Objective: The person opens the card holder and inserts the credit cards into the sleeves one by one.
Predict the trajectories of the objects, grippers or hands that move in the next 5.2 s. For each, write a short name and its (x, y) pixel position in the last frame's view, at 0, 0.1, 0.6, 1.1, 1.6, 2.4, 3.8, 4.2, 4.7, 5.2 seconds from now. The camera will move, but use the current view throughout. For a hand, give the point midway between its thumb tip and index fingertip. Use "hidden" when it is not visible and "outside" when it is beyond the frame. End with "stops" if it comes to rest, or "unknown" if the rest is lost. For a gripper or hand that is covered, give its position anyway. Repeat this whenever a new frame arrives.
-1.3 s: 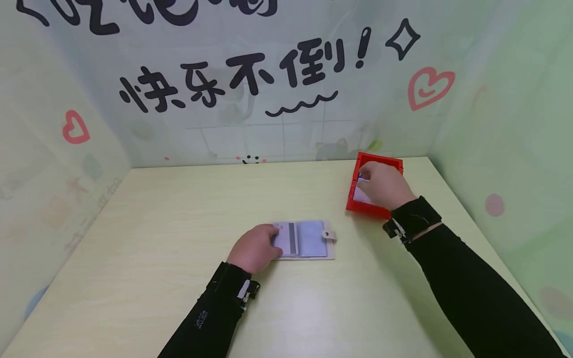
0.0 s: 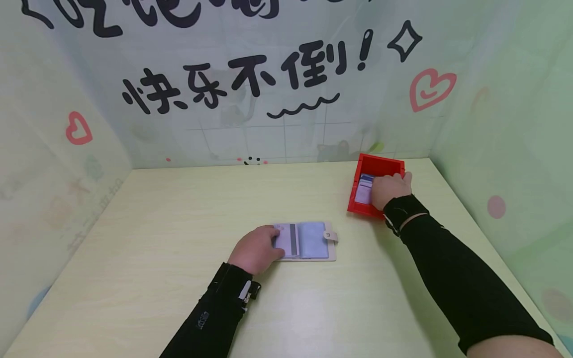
pink patterned credit card: (364, 196) (364, 196) (364, 193) (371, 174) (317, 225) (308, 232) (304, 237) (302, 230) (296, 230) (292, 239)
right hand: (369, 198) (369, 198) (369, 193) (366, 179) (315, 218) (305, 229) (300, 244) (298, 242) (295, 247) (295, 255)

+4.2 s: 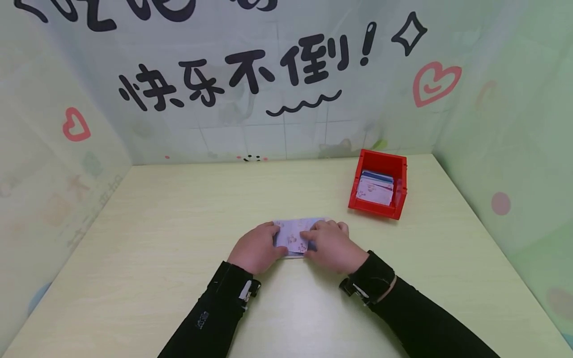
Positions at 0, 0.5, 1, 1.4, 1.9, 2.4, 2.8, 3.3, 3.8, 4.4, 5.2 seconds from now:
pale card holder with clear sleeves: (298, 239) (298, 237) (299, 242) (301, 243) (299, 242) (298, 240) (297, 238) (301, 239) (306, 240) (310, 238) (313, 239)
pink patterned credit card: (297, 237) (292, 238) (287, 242) (288, 244) (286, 241) (286, 238) (286, 236) (290, 235) hidden hidden hidden
left hand: (280, 237) (279, 237) (278, 239) (280, 241) (276, 231) (273, 225) (272, 221) (278, 220) (294, 226) (304, 242) (306, 235)
right hand: (297, 245) (294, 250) (293, 259) (293, 265) (291, 266) (298, 249) (319, 237) (319, 239) (319, 235) (320, 230) (318, 236)

